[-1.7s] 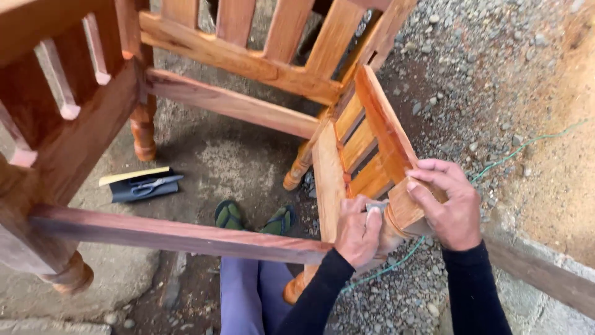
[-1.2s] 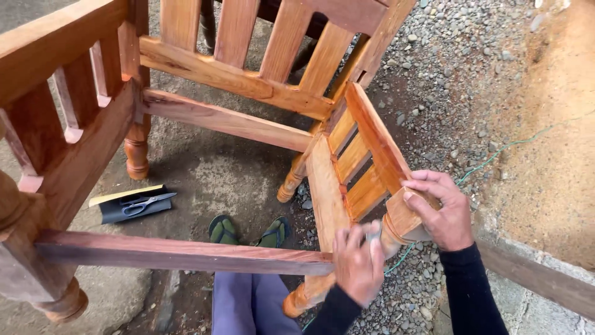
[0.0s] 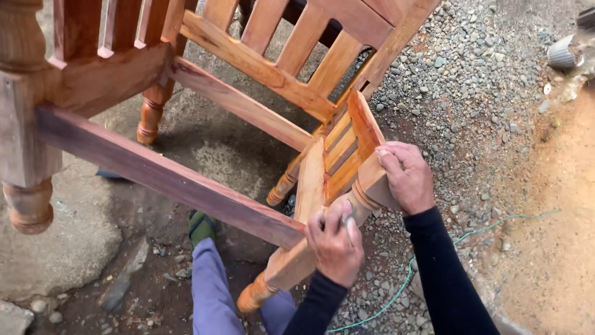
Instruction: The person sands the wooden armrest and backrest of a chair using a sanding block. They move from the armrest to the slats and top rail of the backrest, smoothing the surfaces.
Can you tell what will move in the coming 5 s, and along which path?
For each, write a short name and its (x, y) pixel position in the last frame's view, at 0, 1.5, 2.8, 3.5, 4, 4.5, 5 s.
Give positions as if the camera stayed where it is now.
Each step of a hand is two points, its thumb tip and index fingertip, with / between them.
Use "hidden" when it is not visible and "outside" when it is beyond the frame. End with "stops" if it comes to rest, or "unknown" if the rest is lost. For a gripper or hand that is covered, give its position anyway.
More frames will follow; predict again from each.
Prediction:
folded gray sandpaper piece: (345, 218) (336, 233) (346, 200) (359, 204) (371, 204) (345, 191) (345, 235)
left hand: (350, 213)/(345, 194) (344, 232)/(333, 225) (352, 203)/(349, 182) (369, 211)/(357, 187) (376, 201)/(359, 183) (358, 202)/(344, 187) (364, 226)/(345, 208)
right hand: (384, 157)/(382, 151) (371, 165)/(369, 159) (374, 167)/(369, 159) (377, 167)/(370, 159) (371, 154)/(370, 152) (369, 156)/(362, 154) (375, 155)/(366, 159)

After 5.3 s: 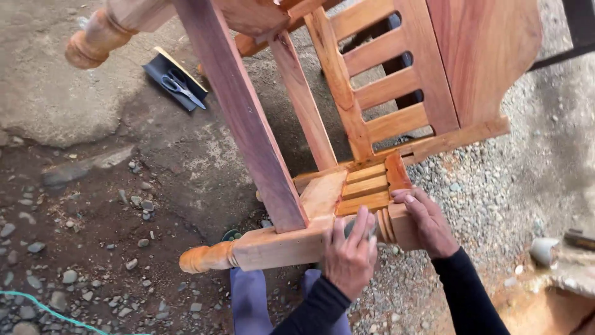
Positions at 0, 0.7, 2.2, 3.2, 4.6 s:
folded gray sandpaper piece: (358, 229) (360, 254) (346, 247) (353, 256) (268, 263)
left hand: (372, 243)/(368, 221) (378, 255)/(371, 239) (366, 245)/(353, 230) (374, 248)/(367, 231) (285, 257)/(270, 243)
right hand: (409, 198)/(395, 201) (408, 219)/(399, 205) (406, 210)/(398, 204) (410, 210)/(399, 204) (417, 211)/(401, 205)

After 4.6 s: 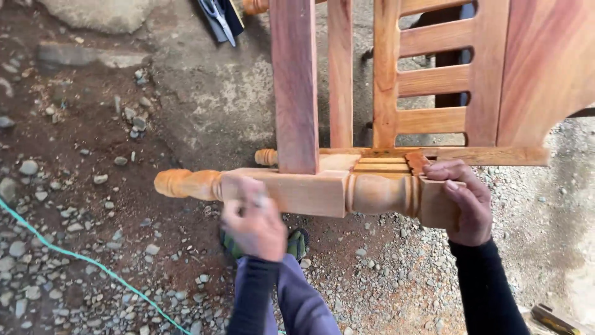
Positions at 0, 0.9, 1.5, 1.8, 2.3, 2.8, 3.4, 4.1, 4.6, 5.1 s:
folded gray sandpaper piece: (256, 200) (343, 179) (343, 210) (345, 204) (345, 209) (343, 188) (345, 202) (408, 219) (415, 223) (418, 218)
left hand: (276, 200)/(266, 178) (363, 197)/(354, 177) (356, 213)/(342, 199) (354, 213)/(339, 195) (360, 210)/(348, 189) (361, 201)/(354, 177) (367, 207)/(351, 189) (424, 225)/(411, 202) (431, 231)/(422, 207) (431, 226)/(415, 201)
right hand: (453, 188)/(434, 179) (448, 185)/(428, 180) (442, 182)/(429, 179) (454, 183)/(437, 178) (457, 177)/(444, 177) (451, 193)/(448, 190) (450, 169)/(436, 165) (450, 180)/(436, 167) (454, 179)/(445, 172) (455, 172)/(433, 165)

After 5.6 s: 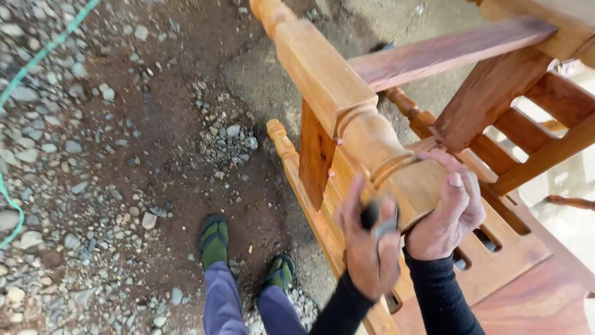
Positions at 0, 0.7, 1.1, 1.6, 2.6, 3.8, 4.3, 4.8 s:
folded gray sandpaper piece: (378, 217) (383, 226) (374, 225) (358, 180) (318, 134) (332, 175) (340, 154) (354, 186)
left hand: (394, 228)/(391, 191) (400, 234)/(403, 201) (403, 237)/(402, 205) (363, 188)/(370, 171) (329, 147)/(328, 123) (346, 190)/(345, 173) (357, 175)/(352, 164) (359, 186)/(355, 171)

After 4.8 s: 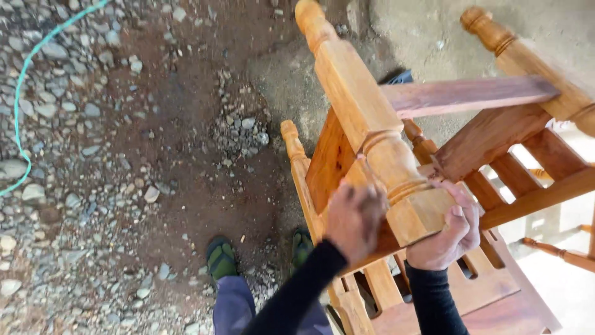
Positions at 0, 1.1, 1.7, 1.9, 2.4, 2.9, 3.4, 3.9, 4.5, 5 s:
folded gray sandpaper piece: (370, 197) (356, 166) (349, 195) (374, 242) (369, 213) (372, 209) (380, 250) (335, 307) (417, 321) (370, 265)
left hand: (374, 198)/(374, 185) (372, 189)/(369, 183) (361, 204)/(359, 187) (372, 235)/(371, 220) (368, 220)/(369, 207) (379, 234)/(381, 220) (380, 264)/(381, 247) (322, 284)/(334, 288) (393, 271)/(393, 260) (470, 213)/(459, 196)
right hand: (459, 212)/(445, 193) (461, 213)/(441, 196) (462, 215)/(443, 190) (459, 218)/(445, 193) (463, 219)/(446, 189) (473, 221)/(447, 196) (460, 277)/(428, 244) outside/(348, 324) (421, 321)/(425, 296) (368, 273)/(369, 254)

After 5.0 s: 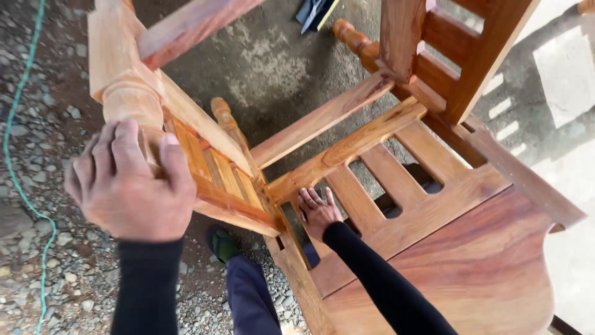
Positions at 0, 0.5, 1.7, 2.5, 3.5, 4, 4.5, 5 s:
folded gray sandpaper piece: (305, 210) (315, 205) (328, 227) (319, 214) (317, 218) (328, 243) (330, 234) (315, 210)
left hand: (160, 140)/(130, 127) (150, 139)/(127, 128) (153, 141)/(130, 129) (150, 140)/(124, 127) (148, 142)/(117, 120) (146, 143)/(116, 122) stops
right hand: (303, 220)/(304, 200) (314, 212)/(314, 195) (323, 222)/(325, 204) (314, 219)/(314, 197) (306, 234)/(301, 212) (315, 245)/(313, 221) (318, 235)/(317, 215) (306, 219)/(307, 201)

